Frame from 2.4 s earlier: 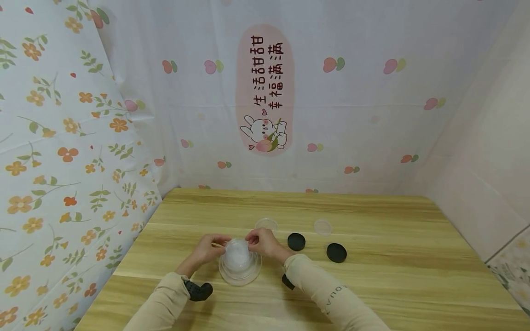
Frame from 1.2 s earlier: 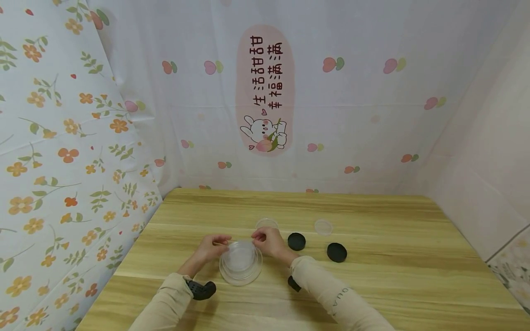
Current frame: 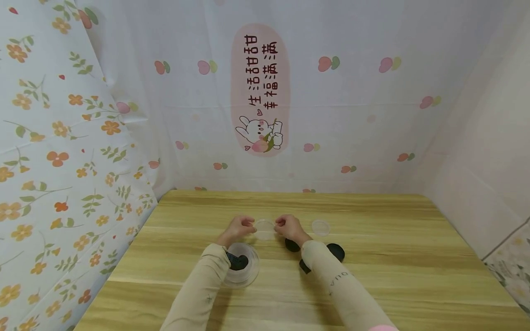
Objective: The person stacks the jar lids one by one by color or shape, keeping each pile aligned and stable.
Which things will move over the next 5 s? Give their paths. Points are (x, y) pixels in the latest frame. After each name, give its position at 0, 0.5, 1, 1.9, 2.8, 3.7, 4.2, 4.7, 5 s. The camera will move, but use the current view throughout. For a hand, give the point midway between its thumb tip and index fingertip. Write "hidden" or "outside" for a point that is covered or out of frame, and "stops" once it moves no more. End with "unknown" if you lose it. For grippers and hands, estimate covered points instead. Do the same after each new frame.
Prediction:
medium clear plastic lid: (265, 228) (262, 229) (261, 232) (260, 226) (254, 221) (238, 242) (235, 251) stops
left hand: (259, 225) (257, 229) (254, 232) (254, 225) (245, 219) (231, 241) (229, 247) stops
right hand: (276, 225) (274, 227) (273, 229) (272, 222) (266, 219) (252, 241) (248, 246) stops

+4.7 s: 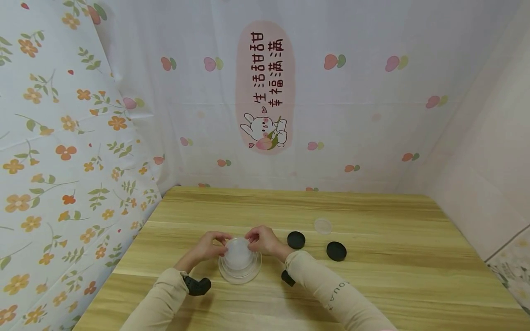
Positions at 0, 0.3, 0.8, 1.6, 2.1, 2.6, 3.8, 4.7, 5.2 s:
left hand: (232, 246) (232, 245) (233, 244) (236, 234) (267, 229) (307, 233) (324, 232) stops
right hand: (250, 244) (250, 245) (249, 244) (273, 240) (311, 229) (334, 229) (336, 226) (334, 230) (333, 225)

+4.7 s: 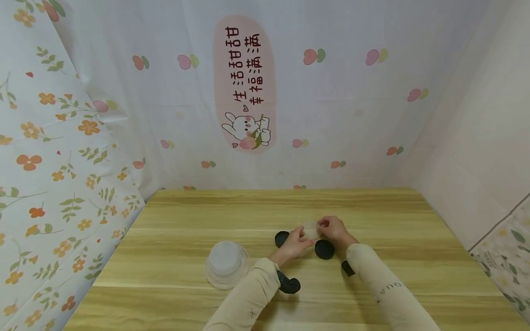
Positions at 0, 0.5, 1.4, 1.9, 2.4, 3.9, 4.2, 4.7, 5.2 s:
small clear plastic lid: (311, 231) (310, 228) (291, 222) (280, 222) (261, 225) (224, 249) stops
left hand: (312, 234) (311, 231) (288, 221) (276, 220) (257, 221) (219, 245) (218, 246) (219, 246) (220, 242)
right hand: (321, 228) (321, 223) (302, 220) (290, 219) (272, 223) (235, 245) stops

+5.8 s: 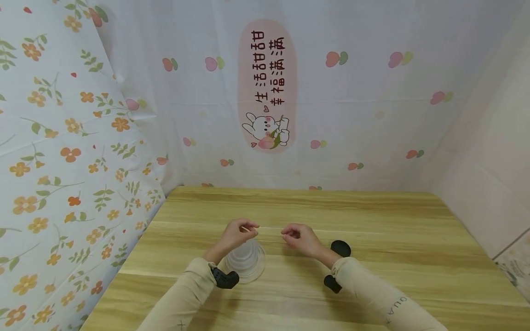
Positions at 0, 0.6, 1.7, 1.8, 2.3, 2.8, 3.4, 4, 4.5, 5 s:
smaller black round lid: (299, 239) (299, 239) (300, 239) (300, 239) (310, 235) (328, 237) (339, 242) (342, 247) (341, 247) hidden
left hand: (261, 232) (290, 231) (296, 239) (296, 239) (307, 235) (324, 237) (335, 243) (337, 247) (338, 248) unknown
right hand: (286, 237) (310, 236) (309, 237) (309, 236) (320, 231) (339, 233) (350, 238) (353, 244) (352, 244) unknown

